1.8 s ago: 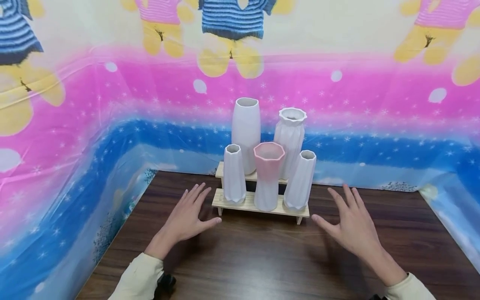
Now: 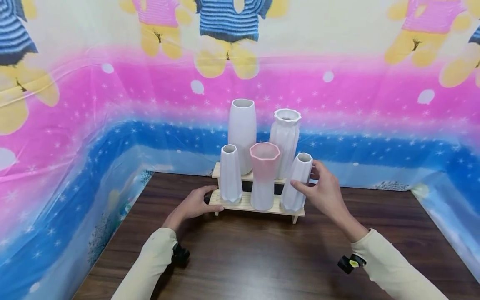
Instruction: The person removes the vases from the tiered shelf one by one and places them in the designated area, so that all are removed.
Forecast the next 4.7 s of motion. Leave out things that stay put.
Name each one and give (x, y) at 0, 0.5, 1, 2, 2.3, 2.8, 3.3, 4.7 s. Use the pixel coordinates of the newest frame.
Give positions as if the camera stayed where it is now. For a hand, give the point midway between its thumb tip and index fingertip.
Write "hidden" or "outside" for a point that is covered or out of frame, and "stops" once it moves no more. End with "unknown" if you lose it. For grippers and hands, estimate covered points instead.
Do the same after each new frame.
slim white faceted vase: (298, 182) (310, 188) (331, 191) (372, 184) (384, 181) (394, 179) (398, 181) (397, 182)
right hand: (290, 170) (302, 173) (324, 176) (366, 171) (378, 168) (385, 167) (391, 169) (395, 169)

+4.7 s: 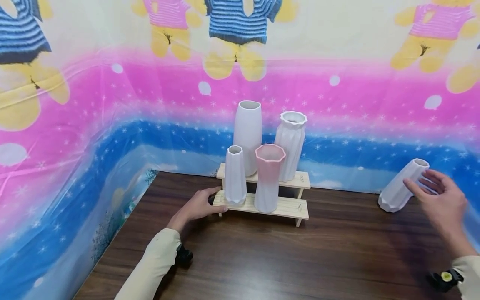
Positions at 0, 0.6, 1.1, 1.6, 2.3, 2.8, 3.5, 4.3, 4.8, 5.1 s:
pink and white flared vase: (269, 178) (269, 178) (269, 178) (269, 178) (268, 179) (268, 179) (280, 184) (310, 183) (332, 177) (341, 176)
right hand: (401, 174) (353, 177) (317, 174) (285, 175) (263, 173) (262, 174) (272, 179) (302, 178) (322, 172) (331, 171)

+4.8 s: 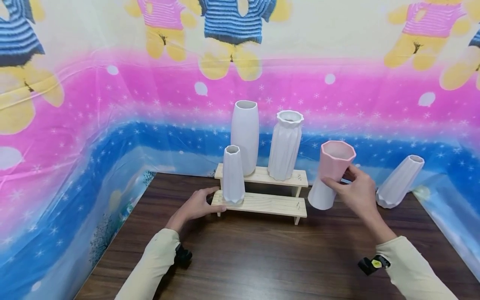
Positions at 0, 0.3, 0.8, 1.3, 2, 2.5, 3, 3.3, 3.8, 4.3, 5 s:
pink and white flared vase: (329, 175) (338, 174) (352, 175) (361, 175) (366, 177) (368, 178) stops
right hand: (319, 170) (328, 169) (341, 169) (350, 169) (356, 171) (358, 171) (359, 172) (360, 172) (367, 177) (354, 179) (321, 172)

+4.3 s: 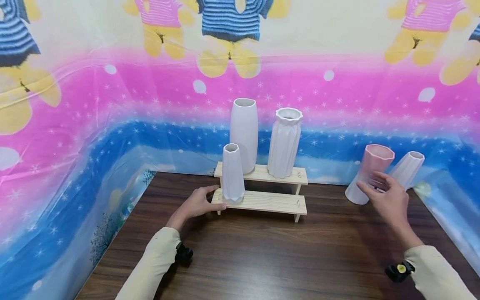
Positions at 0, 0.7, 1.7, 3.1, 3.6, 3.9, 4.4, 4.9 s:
slim white faceted vase: (233, 173) (233, 173) (233, 173) (232, 176) (233, 176) (233, 176) (239, 175) (249, 175)
right hand: (354, 176) (321, 169) (258, 164) (227, 171) (226, 171) (227, 171) (233, 170) (243, 170)

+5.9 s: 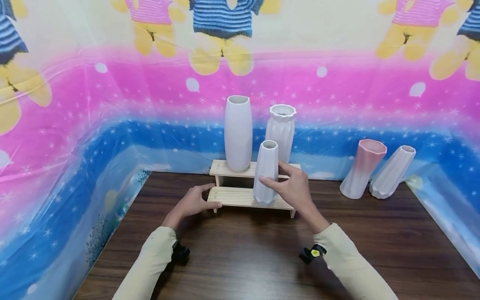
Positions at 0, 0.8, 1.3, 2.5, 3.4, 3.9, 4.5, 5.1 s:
slim white faceted vase: (266, 172) (288, 172) (302, 172) (327, 170) (332, 169) stops
right hand: (259, 168) (280, 166) (294, 166) (320, 165) (323, 164) (324, 164) (328, 164) (331, 167)

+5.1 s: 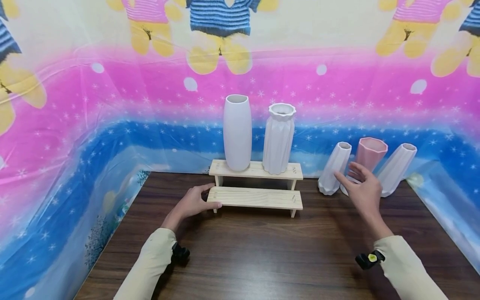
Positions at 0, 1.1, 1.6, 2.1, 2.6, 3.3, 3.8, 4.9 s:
white ribbed vase with ruffled rim: (278, 139) (278, 139) (278, 139) (278, 139) (278, 139) (278, 140) (285, 143) (306, 158)
right hand: (332, 167) (301, 154) (286, 147) (277, 143) (274, 143) (273, 145) (278, 148) (297, 165)

